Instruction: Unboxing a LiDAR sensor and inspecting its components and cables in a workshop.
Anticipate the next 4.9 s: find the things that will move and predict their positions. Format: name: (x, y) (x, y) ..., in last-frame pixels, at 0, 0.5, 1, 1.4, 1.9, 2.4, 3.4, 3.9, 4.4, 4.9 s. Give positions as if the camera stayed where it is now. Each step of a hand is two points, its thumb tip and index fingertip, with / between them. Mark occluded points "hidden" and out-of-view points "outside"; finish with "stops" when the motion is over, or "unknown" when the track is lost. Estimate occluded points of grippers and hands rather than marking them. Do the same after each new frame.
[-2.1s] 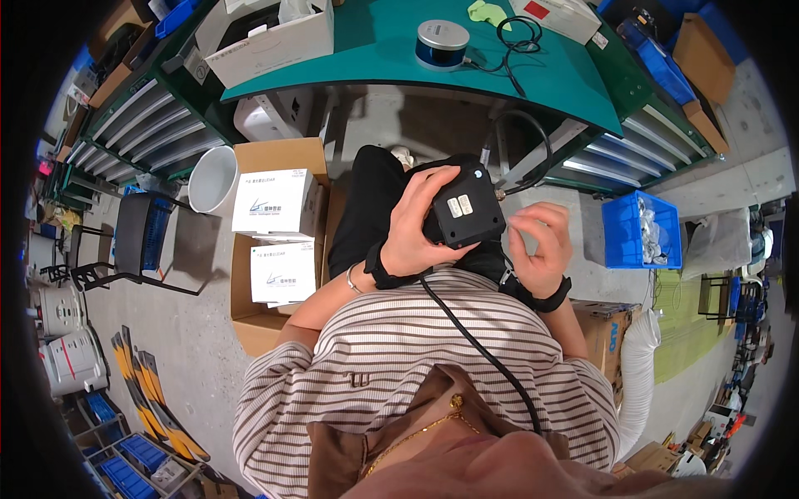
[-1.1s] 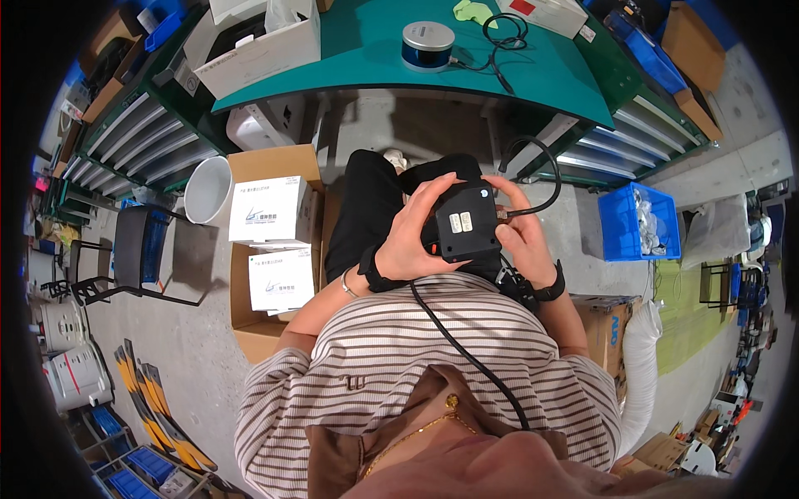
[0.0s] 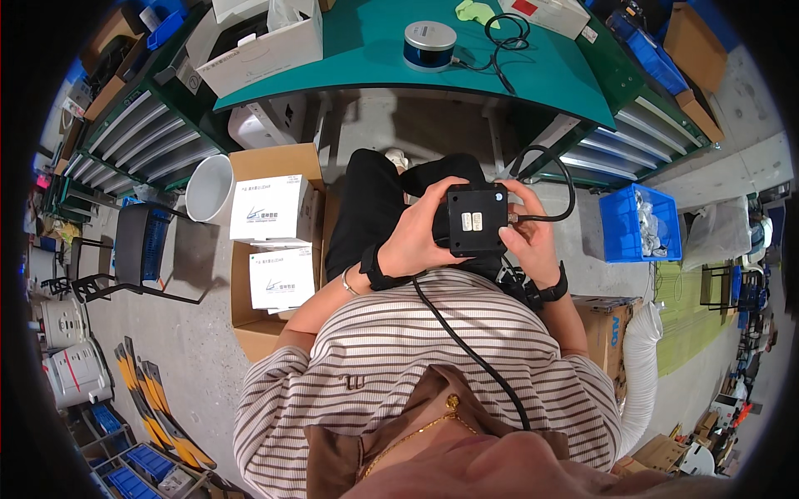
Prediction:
black interface box with attached cable: (477, 221) (477, 222) (479, 226) (479, 225) (487, 226) (474, 221) (470, 210) (469, 210) (455, 229) (450, 226)
left hand: (472, 254)/(465, 181) (470, 257)/(465, 183) (472, 257)/(468, 187) (474, 256)/(468, 186) (469, 268)/(477, 189) (450, 207)/(464, 196) (444, 199)/(457, 186) (442, 198)/(456, 187) (455, 204)/(451, 215) (443, 196)/(448, 212)
right hand: (497, 232)/(501, 182) (497, 235)/(505, 185) (501, 217)/(503, 190) (504, 204)/(501, 189) (510, 206)/(508, 191) (504, 207)/(498, 191) (497, 221)/(487, 197) (495, 223)/(485, 196) (481, 237)/(472, 207) (485, 225)/(466, 202)

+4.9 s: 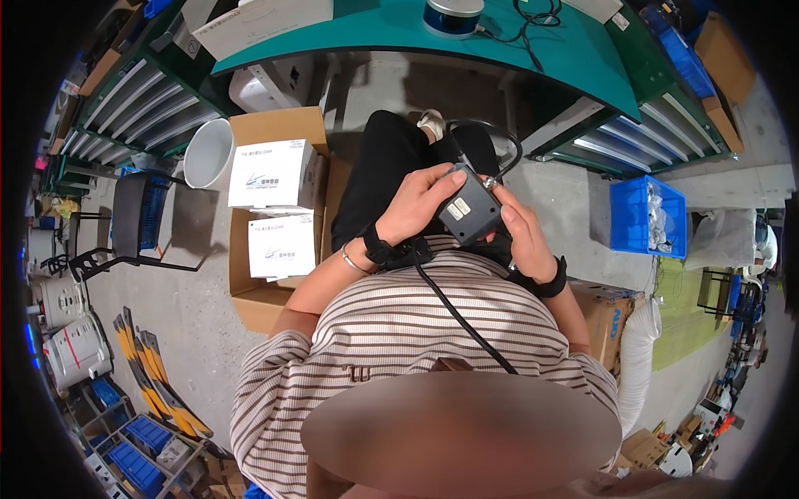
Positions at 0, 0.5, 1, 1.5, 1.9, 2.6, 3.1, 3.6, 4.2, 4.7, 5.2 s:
black interface box with attached cable: (464, 206) (461, 201) (465, 202) (472, 208) (468, 200) (472, 205) (474, 208) (479, 186) (482, 186) stops
left hand: (459, 174)/(463, 190) (453, 168)/(455, 186) (456, 172)/(458, 187) (456, 173)/(458, 188) (455, 173)/(463, 181) (460, 174)/(476, 186) (460, 180)/(476, 190) (459, 170)/(470, 174) (460, 177)/(469, 170) (465, 178)/(474, 175) (467, 180)/(477, 176)
right hand: (503, 209)/(483, 181) (502, 208)/(485, 179) (500, 206)/(486, 182) (498, 213)/(490, 187) (518, 203)/(513, 179) (509, 216)/(503, 202) (511, 220)/(504, 210) (525, 195)/(532, 167) (496, 211)/(499, 181) (495, 213)/(499, 181) (499, 218)/(503, 178)

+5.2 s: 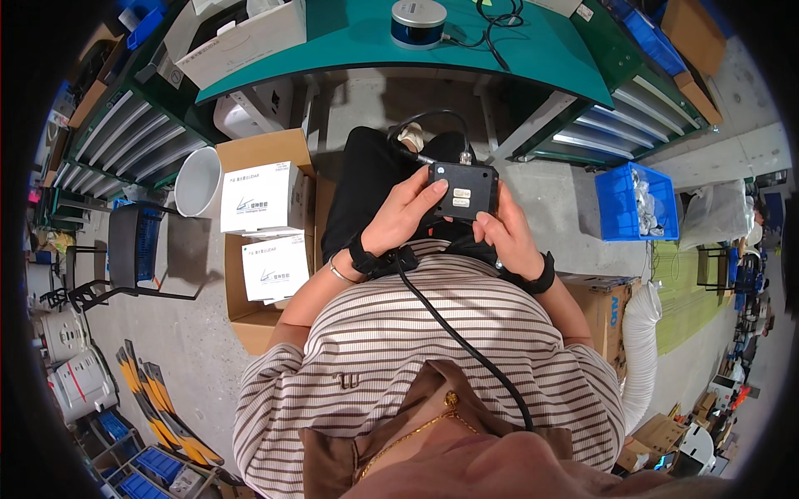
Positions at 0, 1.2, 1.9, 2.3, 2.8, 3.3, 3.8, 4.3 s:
left hand: (443, 182)/(454, 178) (441, 185)/(450, 186) (440, 187)/(439, 194) (442, 188)/(436, 199) (439, 186)/(436, 191) (439, 190)/(440, 185) (438, 190)/(432, 193) (438, 182)/(433, 196)

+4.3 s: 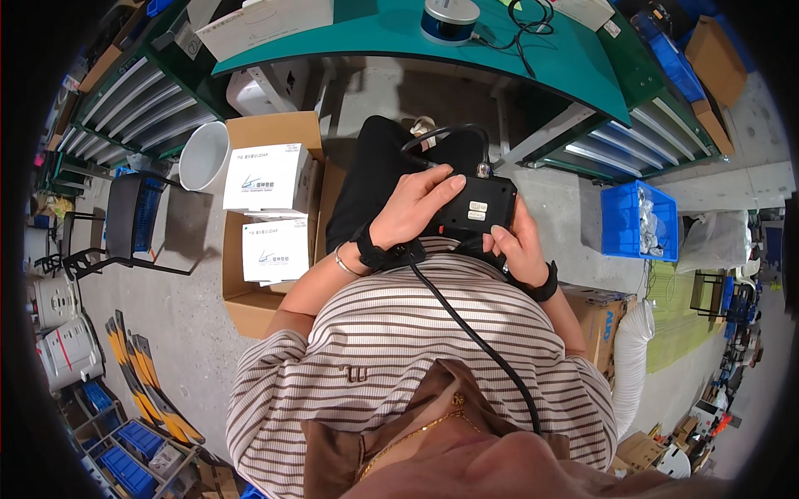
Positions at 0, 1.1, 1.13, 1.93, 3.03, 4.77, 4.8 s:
black interface box with attached cable: (478, 205) (483, 204) (483, 204) (478, 206) (499, 201) (494, 191) (494, 192)
left hand: (457, 180)/(449, 193) (454, 177)/(455, 198) (455, 177)/(455, 198) (461, 184)/(452, 191) (443, 195)/(467, 174) (461, 217)/(474, 211) (460, 217)/(473, 211)
right hand: (493, 228)/(492, 191) (499, 227)/(495, 194) (500, 227)/(495, 194) (494, 230)/(492, 192) (517, 221)/(501, 190) (514, 213)/(500, 185) (514, 214)/(499, 185)

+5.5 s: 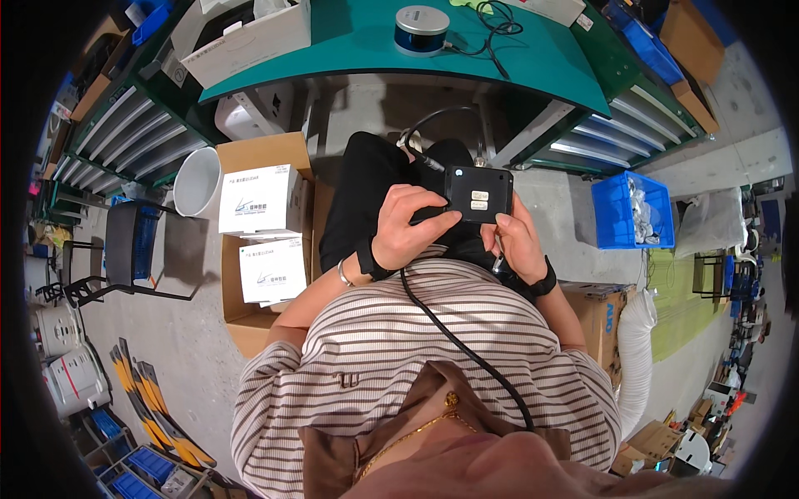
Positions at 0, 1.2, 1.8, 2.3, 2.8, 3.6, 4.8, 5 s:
black interface box with attached cable: (478, 195) (458, 198) (459, 205) (469, 233) (477, 205) (486, 172) (423, 118) (364, 81)
left hand: (446, 222)/(455, 216) (439, 201)/(447, 171) (440, 205)/(449, 173) (452, 227)/(469, 196) (442, 202)/(457, 170) (465, 173)/(470, 170) (391, 127)/(402, 128) (333, 103)/(346, 105)
right hand: (501, 215)/(485, 188) (482, 234)/(482, 222) (481, 232)/(485, 212) (498, 235)/(496, 224) (492, 219)/(510, 199) (524, 162)/(509, 161) (478, 209)/(477, 204) (503, 169)/(499, 174)

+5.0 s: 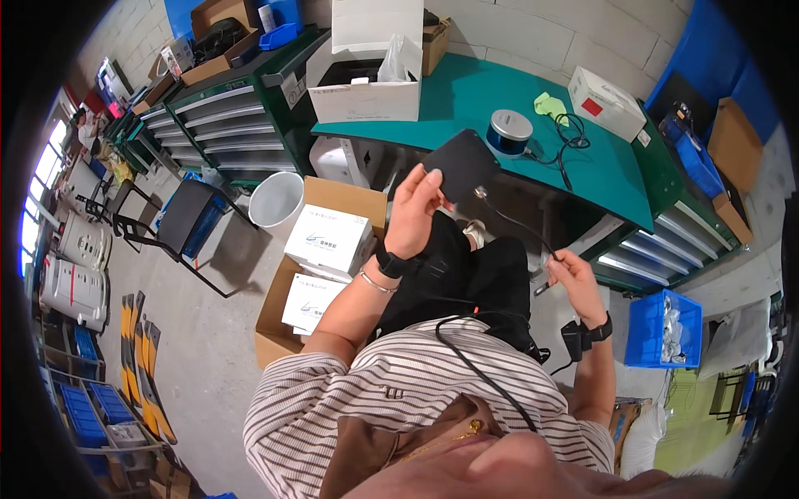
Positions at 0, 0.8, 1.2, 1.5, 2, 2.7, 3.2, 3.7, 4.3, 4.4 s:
black interface box with attached cable: (461, 166) (472, 225) (480, 242) (485, 246) (495, 255) (488, 243) (483, 239) (446, 128) (355, 56) (359, 62)
left hand: (436, 176)/(444, 181) (466, 233)/(478, 206) (471, 251)/(492, 227) (470, 252)/(492, 231) (478, 267)/(492, 245) (472, 257)/(473, 238) (467, 255)/(467, 235) (429, 176)/(424, 161) (412, 205)/(416, 201) (408, 211)/(411, 207)
right hand: (551, 263)/(547, 267) (514, 236)/(501, 215) (537, 269)/(519, 231) (533, 250)/(521, 226) (526, 281)/(516, 252) (494, 274)/(519, 262) (486, 264)/(501, 246) (451, 143)/(456, 131) (366, 61)/(373, 52) (370, 69)/(377, 60)

